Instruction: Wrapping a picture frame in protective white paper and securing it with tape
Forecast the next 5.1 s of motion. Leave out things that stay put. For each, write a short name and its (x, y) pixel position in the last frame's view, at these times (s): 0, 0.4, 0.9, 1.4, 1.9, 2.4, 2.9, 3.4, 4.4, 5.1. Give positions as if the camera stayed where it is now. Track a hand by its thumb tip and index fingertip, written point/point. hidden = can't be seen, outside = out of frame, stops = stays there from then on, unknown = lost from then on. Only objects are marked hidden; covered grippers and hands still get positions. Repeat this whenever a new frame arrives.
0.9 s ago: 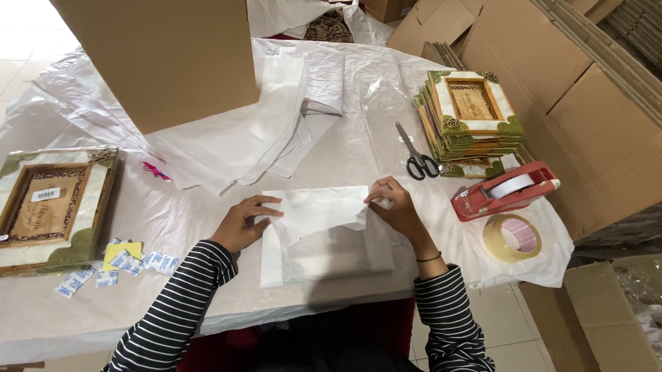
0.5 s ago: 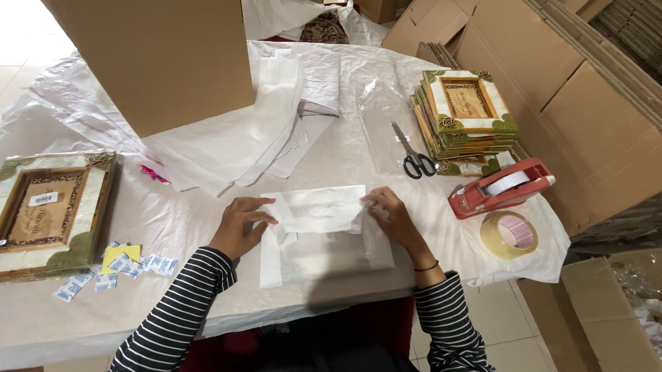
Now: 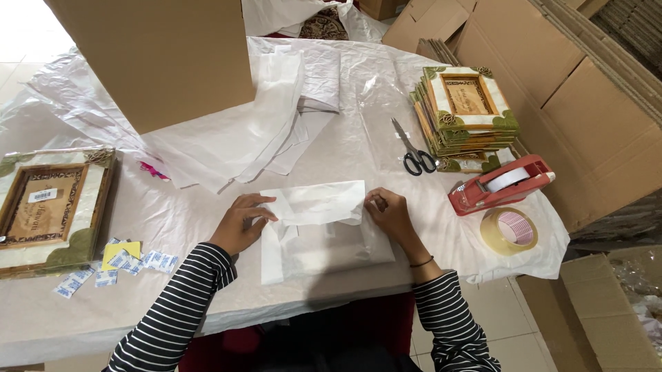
left hand: (266, 220)/(275, 220) (265, 220)/(273, 224) (279, 249)/(280, 222) (280, 247)/(285, 229) (281, 247)/(286, 233) (280, 248)/(287, 235) (279, 246)/(286, 236) (279, 246)/(285, 238) (278, 248)/(280, 246) (276, 248)/(279, 246)
right hand: (364, 203)/(367, 201) (366, 201)/(367, 197) (365, 217)/(367, 205) (371, 226)/(366, 207) (368, 227)/(368, 224) (373, 233)/(370, 230) (373, 233)/(372, 232) (375, 238)/(374, 237) (376, 238)/(374, 240) (378, 242)/(377, 248)

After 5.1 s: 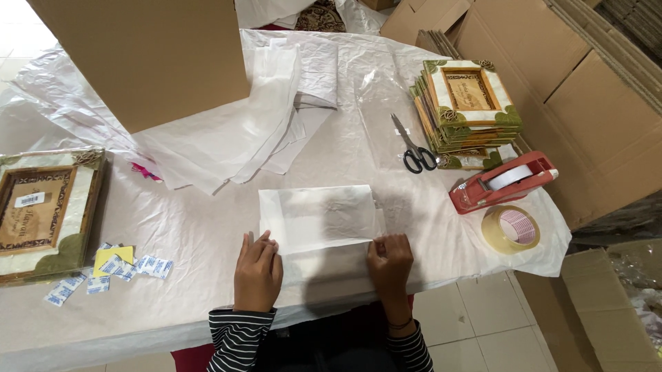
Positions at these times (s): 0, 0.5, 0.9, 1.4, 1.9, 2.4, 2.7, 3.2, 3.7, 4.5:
left hand: (273, 250)/(277, 248) (280, 251)/(280, 246) (279, 258)/(300, 241) (311, 285)/(302, 249) stops
right hand: (378, 242)/(377, 248) (376, 243)/(374, 243) (368, 235)/(368, 229) (414, 227)/(419, 223) (478, 186)/(492, 178) (477, 185)/(488, 176) (471, 182)/(478, 177) (480, 184)/(485, 193) (480, 183)/(483, 199) (477, 180)/(476, 200)

